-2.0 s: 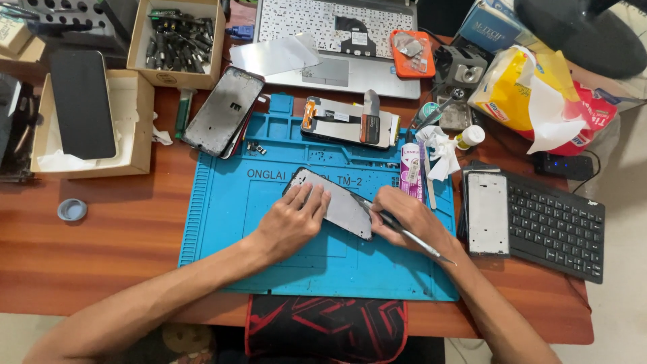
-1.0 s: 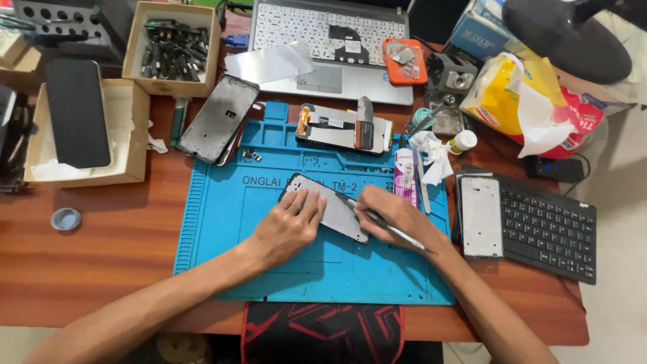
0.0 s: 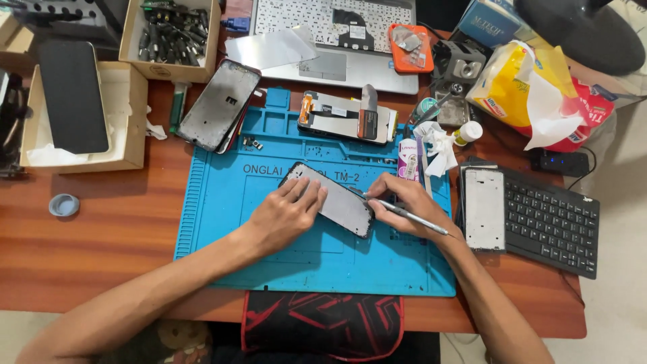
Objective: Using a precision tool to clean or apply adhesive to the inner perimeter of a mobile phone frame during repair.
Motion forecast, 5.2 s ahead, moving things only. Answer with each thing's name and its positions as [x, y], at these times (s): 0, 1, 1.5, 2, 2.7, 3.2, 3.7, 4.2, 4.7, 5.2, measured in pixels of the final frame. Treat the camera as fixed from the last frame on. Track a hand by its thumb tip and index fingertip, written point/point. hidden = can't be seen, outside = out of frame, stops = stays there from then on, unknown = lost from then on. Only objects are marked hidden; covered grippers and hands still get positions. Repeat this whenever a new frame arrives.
silver precision knife tool: [399, 211] [393, 211] [400, 211] [393, 205] [390, 219] [391, 223] [381, 219] [389, 221] [384, 220] [377, 213]
right hand: [368, 200]/[369, 197] [361, 199]/[363, 198] [368, 199]/[370, 201] [361, 196]/[364, 196] [363, 208]/[366, 205] [358, 218]/[373, 215] [352, 213]/[363, 210] [356, 212]/[370, 213] [354, 214]/[366, 212] [347, 207]/[357, 203]

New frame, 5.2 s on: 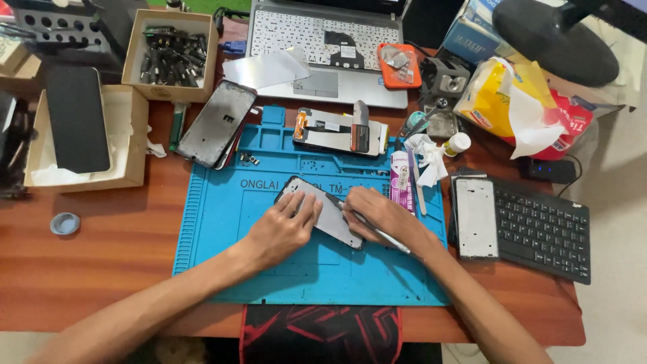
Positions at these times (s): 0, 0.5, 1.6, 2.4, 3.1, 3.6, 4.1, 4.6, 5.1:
black phone frame with gray inner plate: [322, 212] [324, 212] [324, 214] [324, 214] [324, 214] [325, 214] [325, 214] [325, 214] [335, 218]
silver precision knife tool: [371, 224] [372, 225] [382, 229] [384, 226] [386, 226] [387, 227] [378, 224] [381, 224] [380, 215]
left hand: [309, 216]/[319, 207] [310, 214]/[320, 206] [309, 213]/[321, 205] [308, 212]/[319, 205] [307, 213]/[318, 206] [308, 212]/[319, 205] [306, 212]/[319, 205] [307, 213]/[319, 204] [320, 216]/[333, 209]
right hand: [342, 220]/[351, 216] [348, 218]/[354, 216] [354, 222]/[361, 221] [354, 216]/[354, 212] [357, 215]/[357, 211] [356, 216]/[358, 210] [348, 216]/[350, 210] [353, 215]/[354, 209] [344, 215]/[345, 196]

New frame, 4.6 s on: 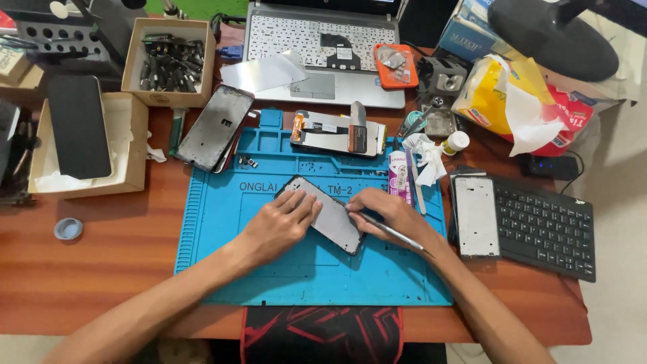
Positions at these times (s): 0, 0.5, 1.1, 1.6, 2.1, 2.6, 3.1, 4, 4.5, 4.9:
black phone frame with gray inner plate: [323, 215] [332, 219] [335, 223] [337, 225] [339, 227] [339, 230] [344, 243] [333, 231] stops
silver precision knife tool: [379, 224] [378, 216] [362, 220] [378, 212] [374, 214] [364, 219] [369, 212] [370, 230] stops
left hand: [306, 215]/[318, 206] [317, 217]/[331, 210] [323, 221]/[333, 215] [323, 220]/[336, 214] [327, 224]/[337, 217] [328, 227]/[336, 220] [335, 237]/[343, 232] [320, 223]/[330, 219] stops
right hand: [351, 216]/[351, 210] [342, 216]/[342, 197] [346, 199]/[348, 205] [351, 191]/[362, 201] [341, 206]/[342, 203] [344, 200]/[349, 204] [339, 199]/[342, 203] [343, 215]/[344, 212] [337, 220]/[346, 216] [341, 222]/[348, 220]

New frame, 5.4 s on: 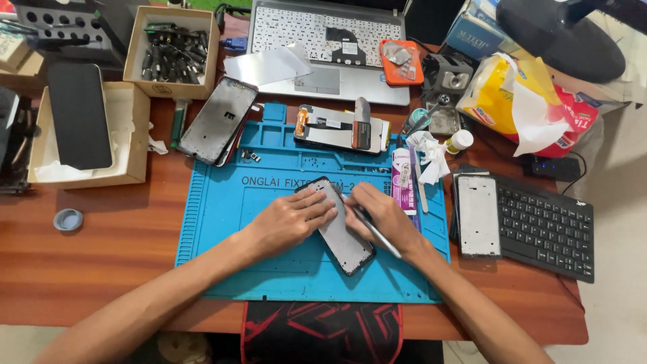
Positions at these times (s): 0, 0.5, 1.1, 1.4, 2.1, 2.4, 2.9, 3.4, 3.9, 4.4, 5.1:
black phone frame with gray inner plate: [337, 225] [336, 225] [336, 225] [336, 225] [336, 225] [331, 217] [331, 216] [331, 215] [324, 205] [324, 206] [313, 188]
silver precision knife tool: [368, 223] [371, 233] [368, 227] [369, 228] [372, 227] [380, 232] [376, 233] [374, 229] [389, 234] [373, 220] [381, 222]
left hand: [322, 217]/[332, 215] [324, 216]/[333, 214] [321, 217]/[332, 213] [322, 217]/[332, 214] [323, 216]/[334, 212] [316, 210]/[326, 206] [314, 209]/[325, 205] [316, 207]/[326, 204] [311, 200]/[321, 196] [308, 203]/[319, 196] [298, 193]/[307, 182]
right hand: [343, 208]/[350, 209] [347, 218]/[353, 217] [346, 212]/[350, 212] [344, 211]/[353, 210] [348, 214]/[354, 213] [352, 219]/[360, 221] [348, 222]/[359, 222] [348, 214]/[357, 220] [361, 223]/[370, 227] [347, 206]/[354, 210] [355, 206]/[358, 203]

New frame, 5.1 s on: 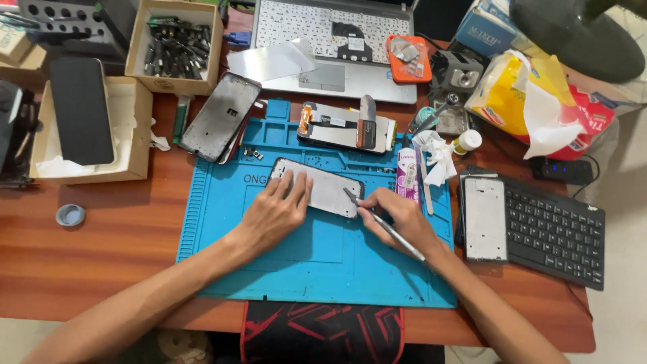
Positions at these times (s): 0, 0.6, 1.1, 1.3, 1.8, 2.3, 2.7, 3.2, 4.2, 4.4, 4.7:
silver precision knife tool: [384, 224] [389, 218] [391, 224] [391, 224] [391, 224] [392, 225] [393, 224] [381, 222] [379, 223] [372, 219] [393, 224]
left hand: [299, 194]/[309, 183] [302, 195]/[322, 182] [298, 195]/[319, 185] stops
right hand: [357, 208]/[361, 205] [359, 201]/[363, 201] [359, 204]/[364, 206] [361, 205]/[365, 206] [360, 208]/[366, 207] [360, 212]/[366, 211] [360, 212]/[367, 211] [353, 213]/[359, 209] [348, 209]/[357, 210] [344, 203]/[350, 204] [366, 208]/[365, 207]

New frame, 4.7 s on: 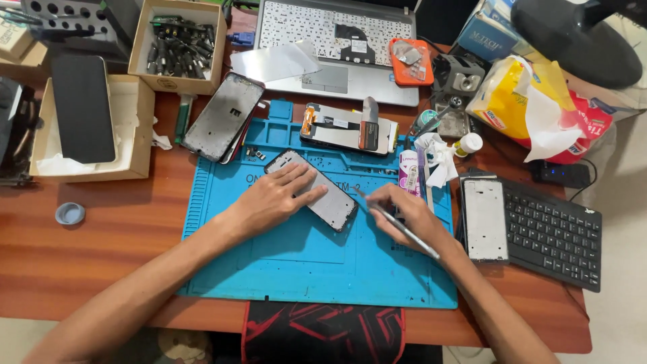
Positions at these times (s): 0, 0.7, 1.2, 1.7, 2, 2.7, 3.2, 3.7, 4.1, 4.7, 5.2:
silver precision knife tool: [397, 224] [402, 228] [399, 226] [400, 225] [399, 224] [390, 221] [394, 222] [384, 219] [384, 218] [393, 225] [384, 219]
right hand: [370, 208]/[369, 207] [368, 211]/[370, 209] [367, 211]/[369, 208] [370, 211]/[370, 209] [369, 210]/[372, 209] [357, 208]/[358, 203] [360, 209]/[363, 209] [351, 207]/[355, 205] [352, 204]/[355, 203] [360, 210]/[364, 210] [352, 205]/[355, 205]

